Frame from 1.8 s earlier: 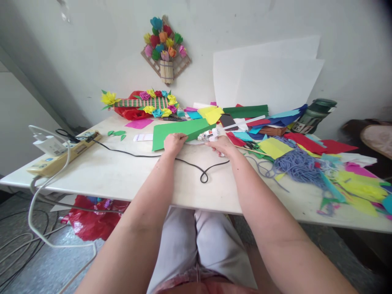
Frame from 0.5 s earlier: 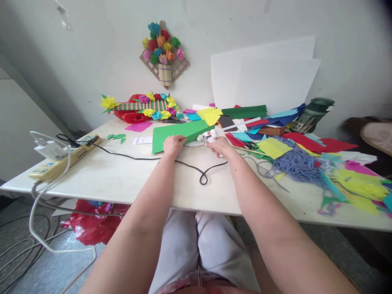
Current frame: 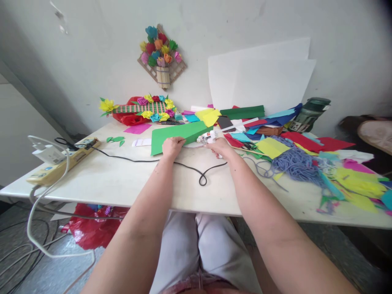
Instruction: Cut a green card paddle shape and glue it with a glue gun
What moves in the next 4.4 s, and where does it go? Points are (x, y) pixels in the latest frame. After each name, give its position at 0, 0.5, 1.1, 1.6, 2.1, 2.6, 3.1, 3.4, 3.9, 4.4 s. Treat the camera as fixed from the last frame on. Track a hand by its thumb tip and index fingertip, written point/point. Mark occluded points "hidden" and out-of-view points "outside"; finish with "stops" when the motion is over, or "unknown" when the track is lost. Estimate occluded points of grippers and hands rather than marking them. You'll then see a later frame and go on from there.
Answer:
white hot glue gun: (211, 137) (212, 136) (214, 135) (216, 135) (217, 134) (219, 134) (220, 133) (221, 133) (230, 130) (230, 126)
left hand: (185, 140)/(184, 140) (185, 141)/(184, 141) (185, 141)/(184, 140) (185, 141)/(184, 140) (185, 141)/(183, 140) (185, 141)/(184, 140) (185, 141)/(184, 140) (185, 141)/(184, 140) (186, 141)/(184, 141) (191, 144)/(193, 136)
right hand: (204, 146)/(209, 147) (205, 145)/(211, 147) (207, 145)/(212, 146) (208, 144)/(213, 146) (210, 143)/(214, 145) (211, 142)/(216, 144) (211, 142)/(216, 144) (212, 141)/(216, 144) (222, 136)/(223, 138) (219, 128)/(219, 131)

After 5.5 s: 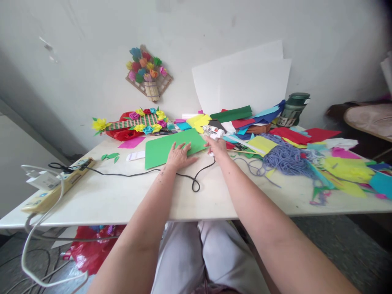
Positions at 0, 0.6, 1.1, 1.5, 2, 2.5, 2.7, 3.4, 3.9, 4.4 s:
white paddle-shaped cutout: (136, 156) (136, 156) (136, 156) (136, 156) (136, 156) (136, 156) (136, 156) (136, 156) (144, 144) (143, 144)
left hand: (198, 158)/(192, 143) (196, 157)/(190, 142) (196, 155)/(191, 149) (197, 155)/(191, 149) (198, 156)/(194, 148) (200, 156)/(196, 147) (201, 153)/(197, 147) (197, 149)/(198, 145) (189, 146)/(190, 139) (189, 150)/(190, 141)

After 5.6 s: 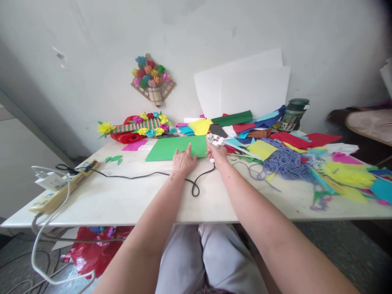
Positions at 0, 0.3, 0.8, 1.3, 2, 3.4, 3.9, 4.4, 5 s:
left hand: (196, 156)/(190, 144) (197, 156)/(189, 145) (194, 156)/(185, 142) (194, 157)/(185, 143) (196, 157)/(188, 144) (198, 160)/(187, 146) (200, 162)/(192, 146) (202, 164)/(195, 147) (204, 164)/(199, 149)

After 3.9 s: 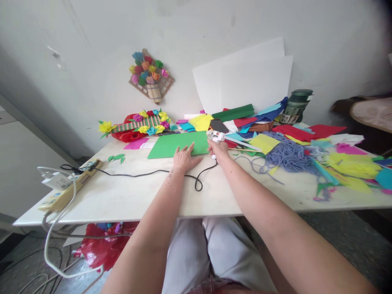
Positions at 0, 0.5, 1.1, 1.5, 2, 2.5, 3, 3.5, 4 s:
white hot glue gun: (217, 136) (217, 137) (216, 137) (217, 137) (217, 137) (217, 137) (217, 137) (210, 134) (199, 133)
left hand: (202, 158)/(194, 143) (204, 159)/(196, 144) (206, 159)/(200, 145) (206, 158)/(200, 144) (205, 158)/(198, 143) (206, 158)/(198, 142) (197, 152)/(190, 140) (196, 150)/(195, 152) (201, 149)/(199, 151)
right hand: (208, 140)/(209, 142) (208, 140)/(208, 143) (207, 140)/(209, 143) (207, 140)/(209, 142) (207, 141)/(209, 143) (207, 140)/(208, 143) (207, 140)/(209, 143) (203, 135)/(202, 136) (199, 140)/(195, 139)

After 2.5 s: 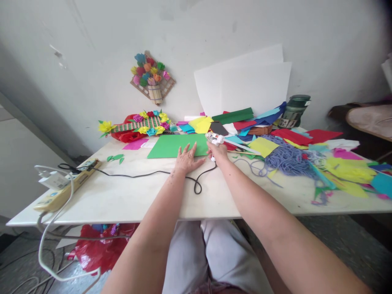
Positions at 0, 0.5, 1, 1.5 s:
white hot glue gun: (217, 139) (217, 139) (210, 136) (199, 134)
left hand: (205, 160)/(197, 144) (197, 153)/(190, 141) (196, 151)/(195, 153) (201, 150)/(199, 153)
right hand: (207, 142)/(208, 145) (207, 142)/(209, 145) (204, 136)/(202, 138) (199, 142)/(195, 141)

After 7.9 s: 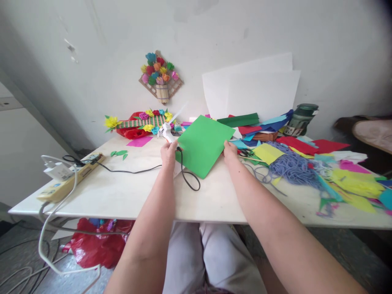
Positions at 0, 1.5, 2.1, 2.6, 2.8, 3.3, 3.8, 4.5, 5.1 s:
green card sheet: (203, 145) (206, 140) (192, 154) (187, 154) (187, 154) (187, 154) (185, 153) (183, 153) (185, 147)
white hot glue gun: (167, 131) (165, 127) (180, 130) (189, 133) (199, 134) (214, 135) (213, 139) (211, 142) (216, 138)
white paddle-shaped cutout: (178, 170) (180, 162) (172, 172) (164, 181) (160, 185) (160, 185) hidden hidden (175, 178)
left hand: (176, 141)/(178, 144) (174, 138)/(177, 139) (188, 142)/(186, 146) (196, 146)/(192, 151) (202, 151)/(198, 154) (198, 157)/(198, 154) (198, 175)/(197, 157) (199, 177)/(197, 156) (194, 157)/(190, 162)
right hand: (225, 138)/(221, 143) (214, 143)/(216, 143) (203, 149)/(204, 153) (203, 141)/(205, 147) (200, 141)/(197, 142) (206, 138)/(206, 140) (206, 145)/(209, 146) (203, 147)/(203, 149) (207, 142)/(207, 142)

